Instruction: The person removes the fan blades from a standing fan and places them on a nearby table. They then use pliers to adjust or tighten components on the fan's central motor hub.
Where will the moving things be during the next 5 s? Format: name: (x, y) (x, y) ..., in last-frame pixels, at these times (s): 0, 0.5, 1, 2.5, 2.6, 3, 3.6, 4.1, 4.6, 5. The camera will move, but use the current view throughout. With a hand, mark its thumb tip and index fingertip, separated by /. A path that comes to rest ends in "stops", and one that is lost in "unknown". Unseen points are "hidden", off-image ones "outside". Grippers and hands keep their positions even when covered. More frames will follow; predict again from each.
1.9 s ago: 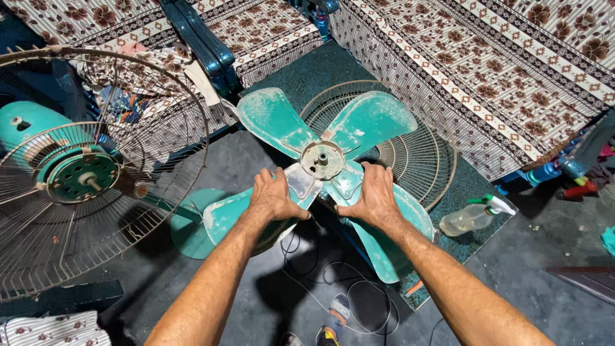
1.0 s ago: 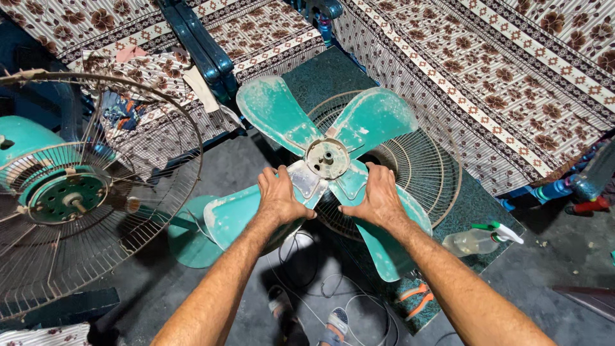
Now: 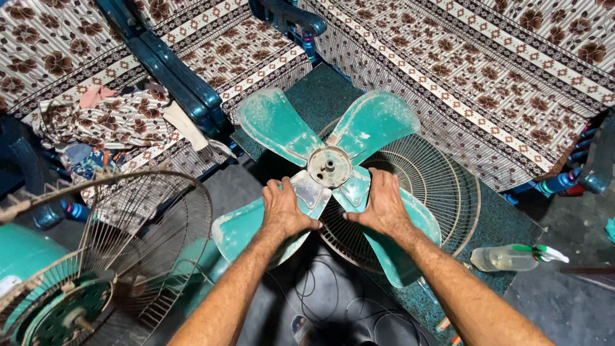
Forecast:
teal four-blade fan propeller: (330, 167) (318, 146) (307, 122) (287, 106) (288, 105) (288, 97) (286, 100) (290, 103) (296, 110) (295, 105)
left hand: (320, 227)/(284, 179) (316, 202)/(279, 159) (313, 171)/(275, 141) (301, 140)/(265, 125) (301, 139)/(266, 124) (303, 129)/(271, 120) (304, 128)/(268, 122) (307, 136)/(273, 122) (312, 144)/(279, 129) (313, 137)/(284, 124)
right hand: (348, 218)/(371, 167) (341, 188)/(358, 140) (334, 155)/(342, 110) (327, 153)/(324, 123) (327, 154)/(324, 124) (324, 150)/(325, 121) (322, 135)/(331, 116) stops

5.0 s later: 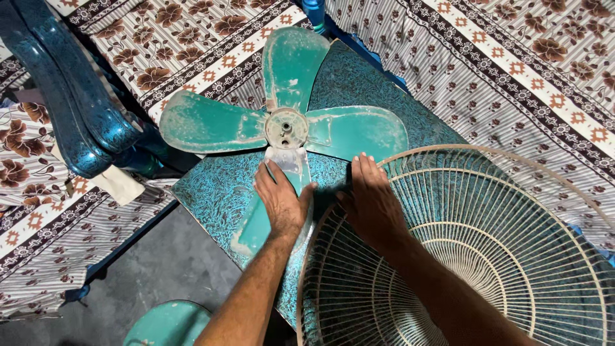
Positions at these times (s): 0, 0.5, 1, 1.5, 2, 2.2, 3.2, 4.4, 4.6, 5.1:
teal four-blade fan propeller: (286, 129) (277, 105) stops
left hand: (319, 185)/(269, 161) (314, 179)/(285, 148) (324, 238)/(289, 199) (364, 323)/(331, 277) outside outside outside outside outside outside
right hand: (338, 197)/(354, 160) (350, 191)/(372, 154) (375, 228)/(400, 188) (392, 301)/(424, 258) outside outside outside outside outside outside

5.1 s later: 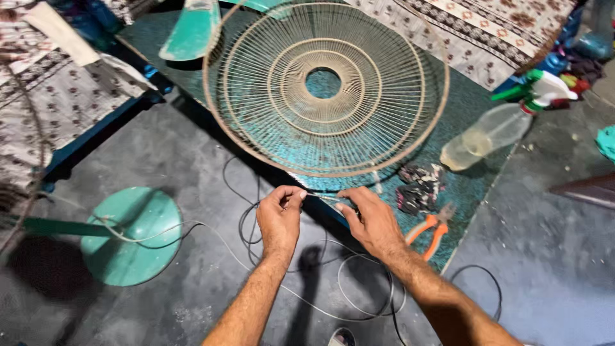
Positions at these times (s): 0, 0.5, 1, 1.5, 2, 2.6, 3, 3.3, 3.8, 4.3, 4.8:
small blue-handled screwdriver: (330, 199) (215, 205) outside outside outside outside outside outside outside outside outside
left hand: (302, 193)/(301, 194) (173, 199)/(176, 200) outside outside outside outside outside outside outside outside outside
right hand: (340, 207)/(342, 196) (214, 216)/(218, 196) outside/(7, 234) outside outside outside outside outside outside outside outside

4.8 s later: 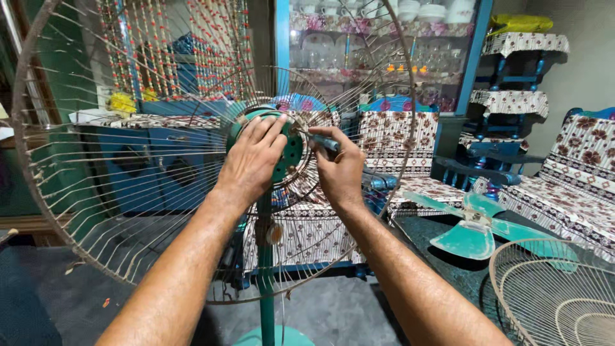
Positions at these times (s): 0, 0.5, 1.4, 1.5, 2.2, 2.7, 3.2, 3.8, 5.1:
right hand: (312, 142)/(311, 129) (306, 140)/(312, 131) (304, 140)/(309, 133) (304, 141)/(308, 133) (306, 136)/(305, 129) (307, 136)/(308, 134) (307, 142)/(306, 133) (305, 136)/(313, 141) (303, 135)/(307, 130)

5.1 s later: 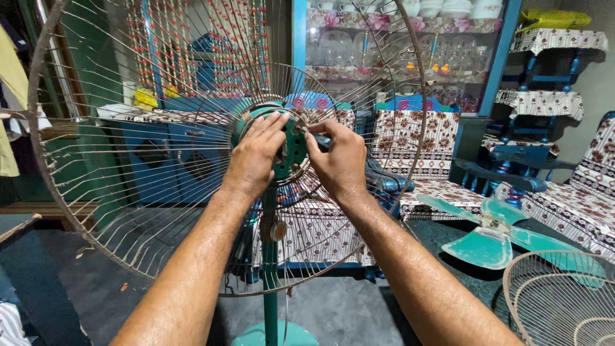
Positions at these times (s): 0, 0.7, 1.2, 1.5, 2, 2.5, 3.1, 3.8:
small blue-handled screwdriver: (319, 138) (321, 137) (313, 141) (317, 138) (316, 134) (316, 134) (319, 125) (318, 124)
right hand: (308, 134)/(312, 129) (318, 137)/(324, 133) (306, 137)/(312, 131) (305, 134)/(324, 124) (301, 123)/(315, 127) (309, 128)/(321, 129) (312, 130)/(315, 122) (311, 125)/(319, 114)

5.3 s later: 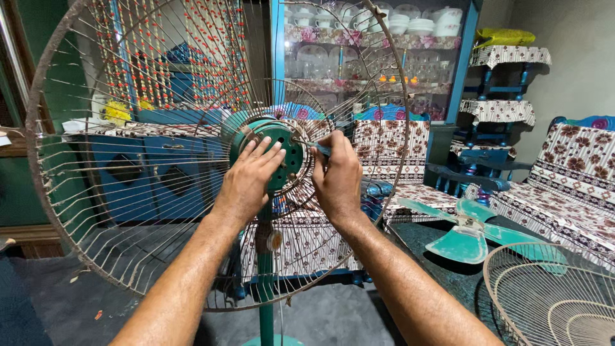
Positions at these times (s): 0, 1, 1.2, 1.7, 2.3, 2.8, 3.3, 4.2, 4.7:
small blue-handled screwdriver: (318, 147) (319, 156) (319, 156) (320, 164) (307, 153) (308, 151) (308, 151) (308, 149) (307, 146)
left hand: (266, 194)/(282, 150) (261, 187)/(285, 149) (262, 187)/(285, 150) (263, 184)/(286, 150) (260, 179)/(284, 140) (259, 175)/(277, 133) stops
right hand: (317, 149)/(323, 146) (315, 161)/(314, 151) (317, 161)/(315, 152) (326, 168)/(325, 154) (293, 144)/(301, 142) stops

